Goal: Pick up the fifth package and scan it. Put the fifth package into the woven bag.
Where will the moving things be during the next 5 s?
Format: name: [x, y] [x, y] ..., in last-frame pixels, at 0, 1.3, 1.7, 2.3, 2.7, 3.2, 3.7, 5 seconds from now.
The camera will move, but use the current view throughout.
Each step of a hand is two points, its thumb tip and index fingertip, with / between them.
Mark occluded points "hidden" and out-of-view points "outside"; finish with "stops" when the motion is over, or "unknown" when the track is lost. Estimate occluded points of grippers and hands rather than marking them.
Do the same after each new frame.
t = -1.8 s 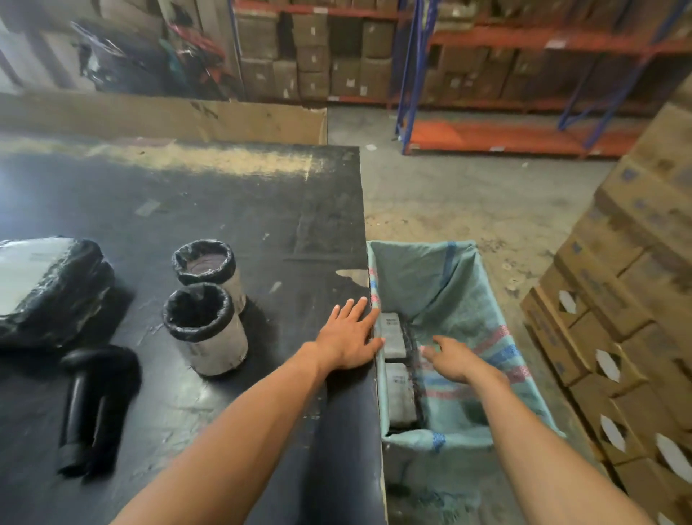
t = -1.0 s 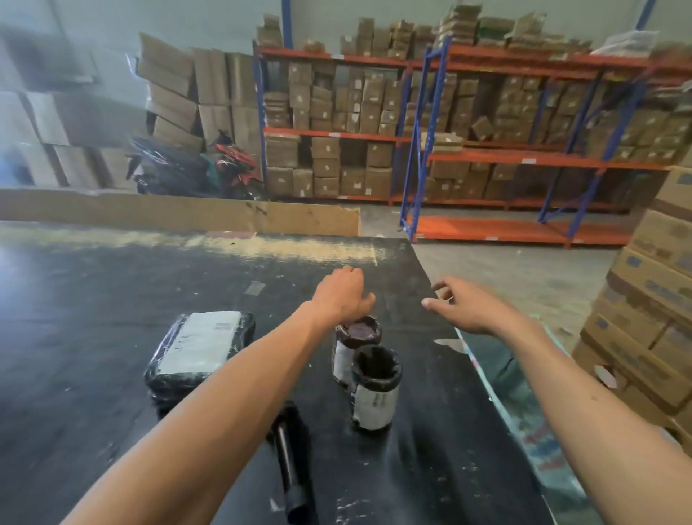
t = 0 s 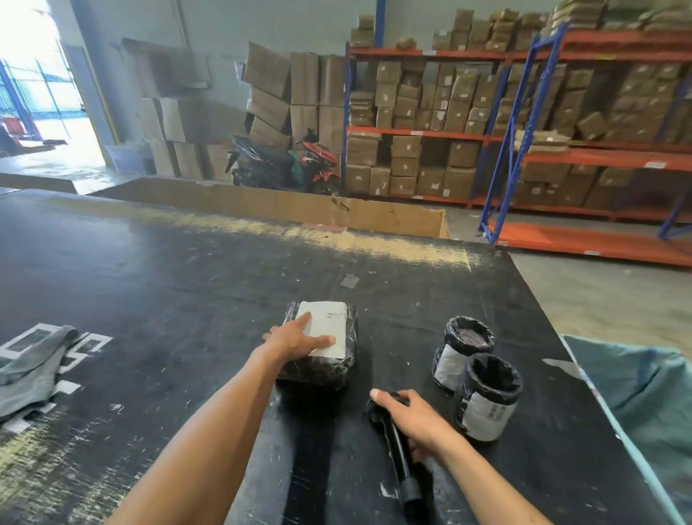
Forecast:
black-wrapped flat package with white label: [321, 336] [334, 337] [335, 337] [334, 334] [315, 326] [304, 337] [399, 309] [637, 419]
black handheld barcode scanner: [396, 446] [411, 354] [412, 355] [412, 352] [404, 420] [394, 455] stops
left hand: [335, 338]/[306, 314] [348, 330]/[323, 297] [345, 334]/[323, 299] [345, 329]/[322, 296] [325, 320]/[300, 290] [313, 329]/[286, 300] [379, 284]/[370, 270] [618, 415]/[595, 386]
right hand: [371, 392]/[390, 400] [397, 302]/[401, 304] [394, 304]/[400, 301] [394, 298]/[400, 298] [374, 365]/[388, 363] [362, 400]/[378, 403] [434, 315]/[448, 279] [648, 413]/[658, 396]

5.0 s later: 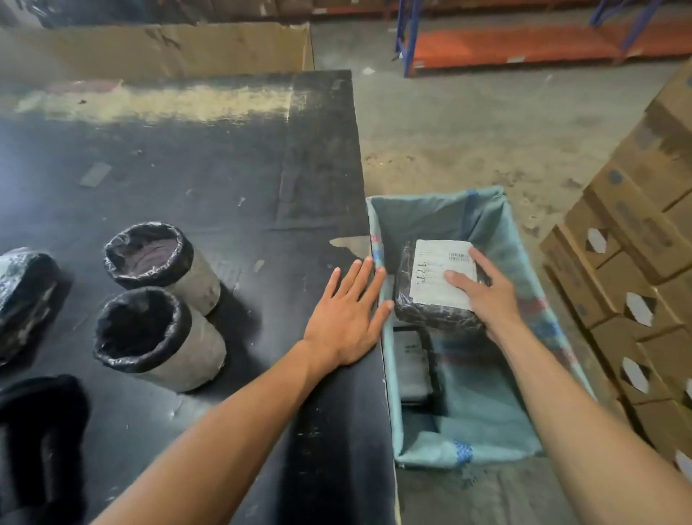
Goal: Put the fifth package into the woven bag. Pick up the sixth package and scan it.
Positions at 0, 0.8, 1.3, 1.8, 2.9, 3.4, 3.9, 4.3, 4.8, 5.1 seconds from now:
black-wrapped flat package with white label: [441, 283] [402, 290] [399, 288] [403, 289] hidden hidden hidden hidden hidden hidden
black-wrapped flat package with white label: [19, 301] [19, 301] [19, 301] [19, 301] [19, 301] [42, 292] [64, 294] [59, 301] [32, 304] [22, 303]
black handheld barcode scanner: [27, 444] [27, 444] [27, 444] [27, 444] [27, 444] [27, 444] [28, 458] [40, 455] outside outside
left hand: [387, 302]/[379, 266] [385, 299]/[377, 266] [383, 300]/[377, 266] [384, 299]/[377, 265] [67, 202]/[92, 186] outside outside outside outside outside
right hand: [444, 278]/[467, 252] [401, 288]/[411, 270] [380, 296]/[388, 270] [396, 307]/[410, 284] [211, 224]/[258, 201] outside/[26, 279] outside/[43, 391] outside/[32, 377] outside outside

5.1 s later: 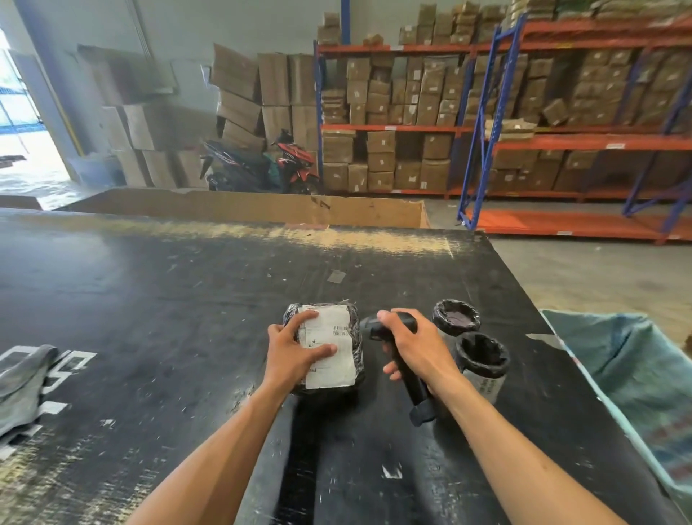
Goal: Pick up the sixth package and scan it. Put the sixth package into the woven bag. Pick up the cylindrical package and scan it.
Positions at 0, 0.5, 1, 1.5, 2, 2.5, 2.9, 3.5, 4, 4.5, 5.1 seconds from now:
black-wrapped flat package with white label: [324, 346] [330, 337] [337, 341] [341, 345] [355, 344] [359, 328] [450, 306] [688, 338] [687, 398] [611, 450] [605, 461]
black handheld barcode scanner: [404, 360] [400, 351] [406, 359] [417, 383] [460, 460] [454, 449] stops
left hand: [337, 348]/[319, 316] [341, 339]/[322, 306] [349, 344]/[331, 310] [355, 347]/[337, 314] [366, 347]/[346, 317] [370, 330]/[343, 299] [450, 300]/[423, 269] [635, 306]/[591, 290] [606, 383]/[578, 353] [604, 380]/[579, 356] [600, 385]/[576, 358]
right hand: [378, 313]/[384, 313] [371, 303]/[383, 302] [377, 307]/[390, 306] [386, 332]/[403, 326] [422, 399]/[441, 396] [433, 374]/[448, 361] [462, 310]/[487, 252] outside [687, 402]/outside [603, 442]/[593, 419] [598, 465]/[596, 428]

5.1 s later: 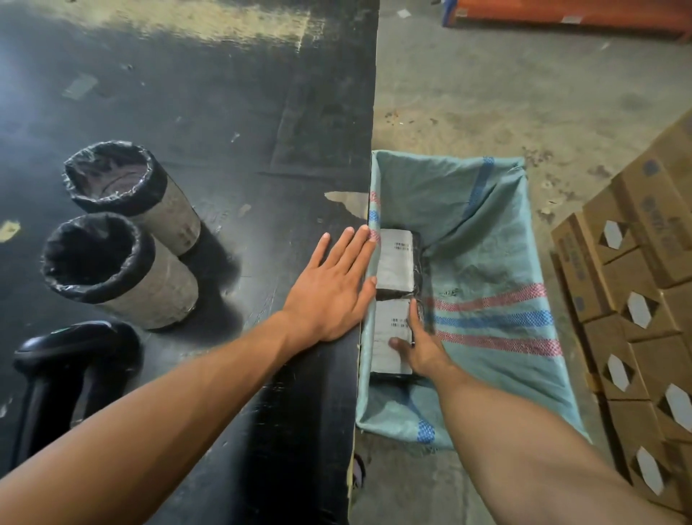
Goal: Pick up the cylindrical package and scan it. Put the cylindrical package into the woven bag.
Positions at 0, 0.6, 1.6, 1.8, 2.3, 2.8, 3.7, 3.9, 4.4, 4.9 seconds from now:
black handheld barcode scanner: [56, 384] [56, 384] [56, 384] [56, 384] [56, 384] [60, 414] outside outside outside outside
black-wrapped cylindrical package with white label: [119, 272] [119, 272] [119, 272] [119, 272] [119, 272] [105, 280] outside outside outside outside
left hand: [372, 276]/[369, 234] [371, 276]/[369, 235] [372, 276]/[371, 234] [369, 267]/[375, 249] [167, 267]/[197, 228] [51, 282]/[108, 266] outside outside outside outside
right hand: [388, 338]/[411, 299] [364, 343]/[392, 304] [400, 327]/[425, 306] [405, 330]/[431, 307] [132, 368]/[199, 328] [11, 412]/[107, 344] outside outside outside outside

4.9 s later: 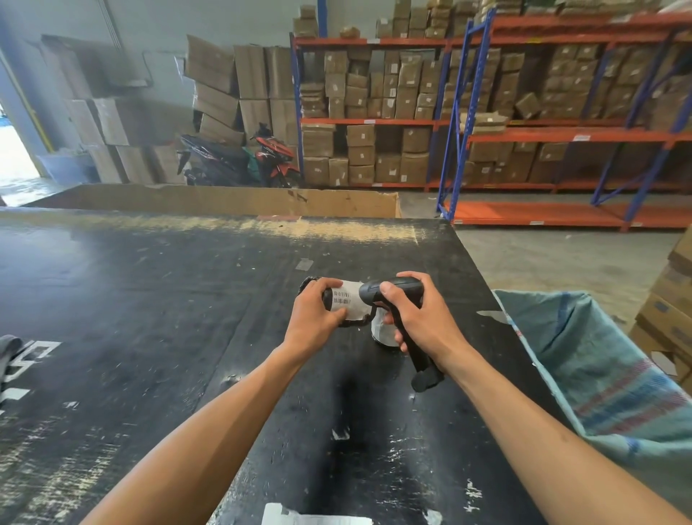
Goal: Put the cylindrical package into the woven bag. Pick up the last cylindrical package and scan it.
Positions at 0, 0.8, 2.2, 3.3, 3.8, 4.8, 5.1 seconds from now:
black handheld barcode scanner: [409, 327] [402, 326] [430, 381] stops
black-wrapped cylindrical package with white label: [339, 301] [336, 301] [404, 288] [586, 357] [558, 366] [539, 383] [540, 382]
left hand: [345, 312]/[340, 285] [340, 313]/[335, 287] [399, 298]/[398, 262] [537, 342]/[518, 321] stops
right hand: [382, 283]/[395, 274] [378, 282]/[392, 273] [444, 317]/[468, 285] [580, 358]/[595, 351] [552, 363]/[558, 354] [541, 383]/[547, 377] [541, 381]/[548, 376]

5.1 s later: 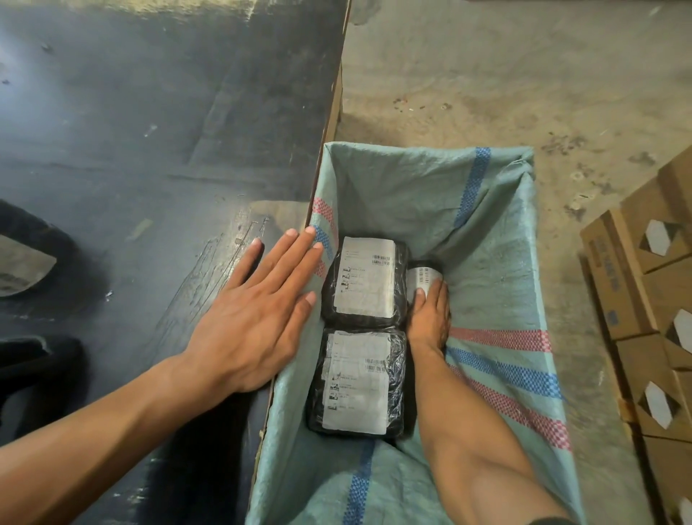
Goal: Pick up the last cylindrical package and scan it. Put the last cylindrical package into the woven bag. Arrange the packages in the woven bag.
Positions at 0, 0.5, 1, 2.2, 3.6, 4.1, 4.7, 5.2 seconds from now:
black handheld barcode scanner: [24, 373] [24, 373] [24, 373] outside outside outside outside outside
black-wrapped cylindrical package with white label: [425, 288] [423, 295] [402, 327] hidden hidden hidden hidden hidden
black-wrapped cylindrical package with white label: [22, 254] [22, 254] [22, 254] [0, 223] outside outside outside outside
left hand: [309, 293]/[317, 240] [309, 291]/[315, 238] [304, 306]/[308, 259] outside outside outside outside outside
right hand: [422, 291]/[442, 279] [429, 300]/[443, 286] [407, 337]/[425, 317] outside outside outside outside outside

